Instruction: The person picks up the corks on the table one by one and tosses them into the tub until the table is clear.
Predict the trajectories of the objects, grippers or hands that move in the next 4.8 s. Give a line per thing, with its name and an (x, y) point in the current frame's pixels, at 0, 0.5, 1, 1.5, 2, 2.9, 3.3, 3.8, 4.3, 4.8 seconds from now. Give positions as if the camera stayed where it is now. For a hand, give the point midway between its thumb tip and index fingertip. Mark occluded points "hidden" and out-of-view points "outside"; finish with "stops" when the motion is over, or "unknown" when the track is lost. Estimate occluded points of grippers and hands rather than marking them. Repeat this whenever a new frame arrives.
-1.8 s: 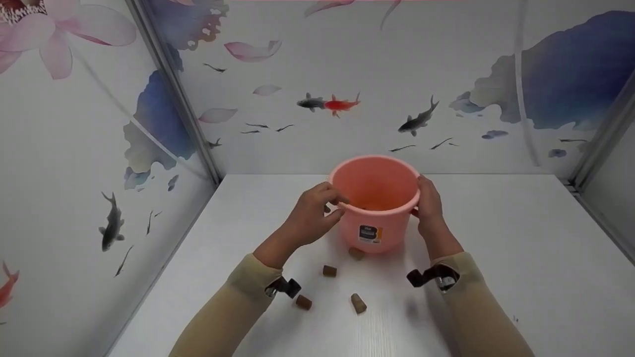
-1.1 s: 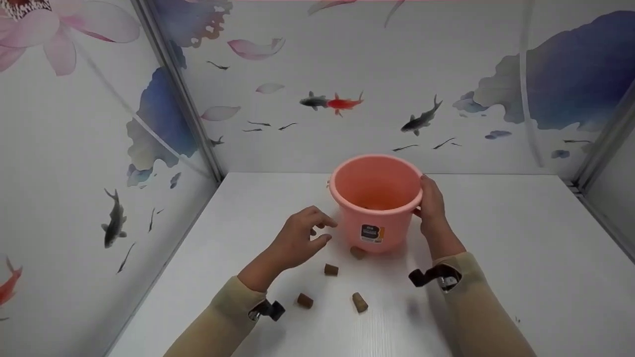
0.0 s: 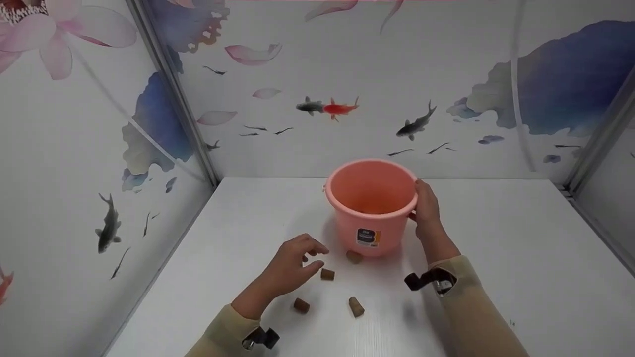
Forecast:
left hand: (333, 257) (326, 268) (319, 277) (318, 282) (319, 291) (317, 301) (315, 302) (312, 305) stops

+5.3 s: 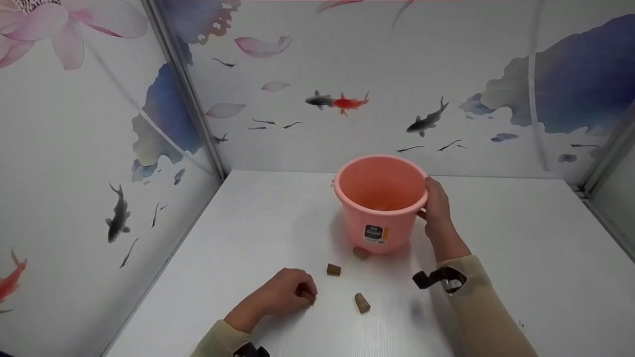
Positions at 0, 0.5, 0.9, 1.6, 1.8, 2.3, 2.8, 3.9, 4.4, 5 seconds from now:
brown cork: (308, 296) (308, 284) (309, 275) (327, 260) (332, 258) (341, 245) (357, 232) (355, 189) (352, 177) (369, 165)
left hand: (316, 298) (319, 287) (319, 279) (339, 263) (344, 261) (355, 250) (369, 236) (367, 192) (365, 181) (381, 170)

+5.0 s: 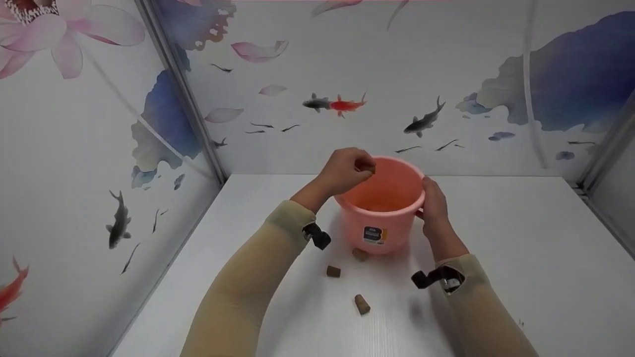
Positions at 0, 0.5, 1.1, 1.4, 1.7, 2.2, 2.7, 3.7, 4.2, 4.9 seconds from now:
brown cork: (366, 167) (374, 162) (375, 164) (374, 179) (372, 198) hidden hidden hidden hidden hidden
left hand: (378, 172) (386, 166) (386, 168) (385, 162) (384, 152) (387, 155) (388, 161) (364, 177) (347, 189) (326, 217)

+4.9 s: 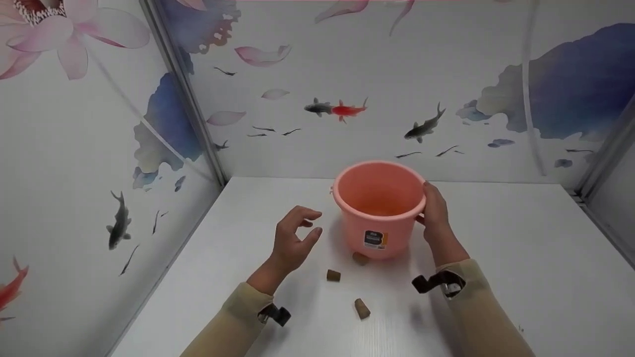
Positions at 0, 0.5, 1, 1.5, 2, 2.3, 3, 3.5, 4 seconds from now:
left hand: (327, 221) (332, 235) (340, 243) (344, 253) (348, 262) (349, 261) (348, 271) (348, 275) (345, 276)

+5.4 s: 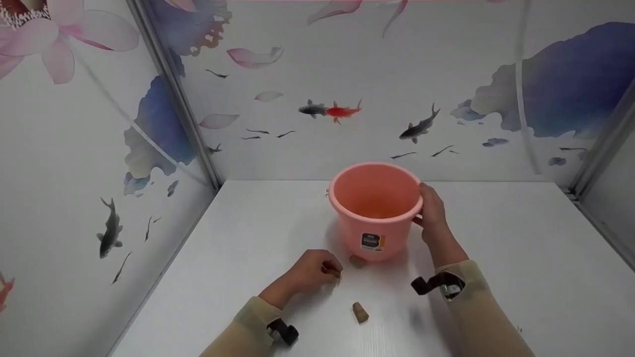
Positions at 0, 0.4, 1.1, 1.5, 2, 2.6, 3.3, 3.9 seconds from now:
brown cork: (332, 273) (331, 254) (328, 232) (331, 217) (344, 201) (349, 181) (366, 173) (369, 175)
left hand: (345, 274) (344, 255) (341, 233) (343, 218) (354, 202) (360, 184) (377, 177) (380, 177)

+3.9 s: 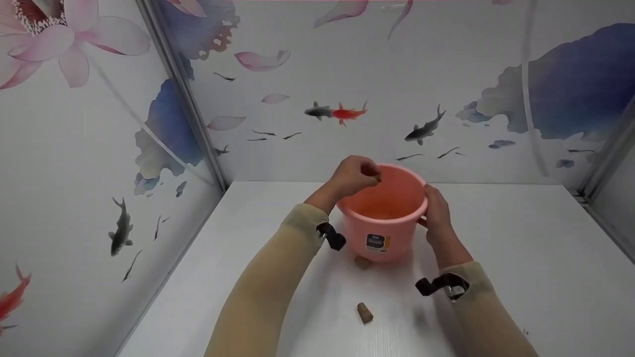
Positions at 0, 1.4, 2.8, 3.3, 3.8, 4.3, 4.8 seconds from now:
left hand: (385, 179) (378, 191) (372, 269) (373, 282) (376, 293) (379, 305) (378, 311)

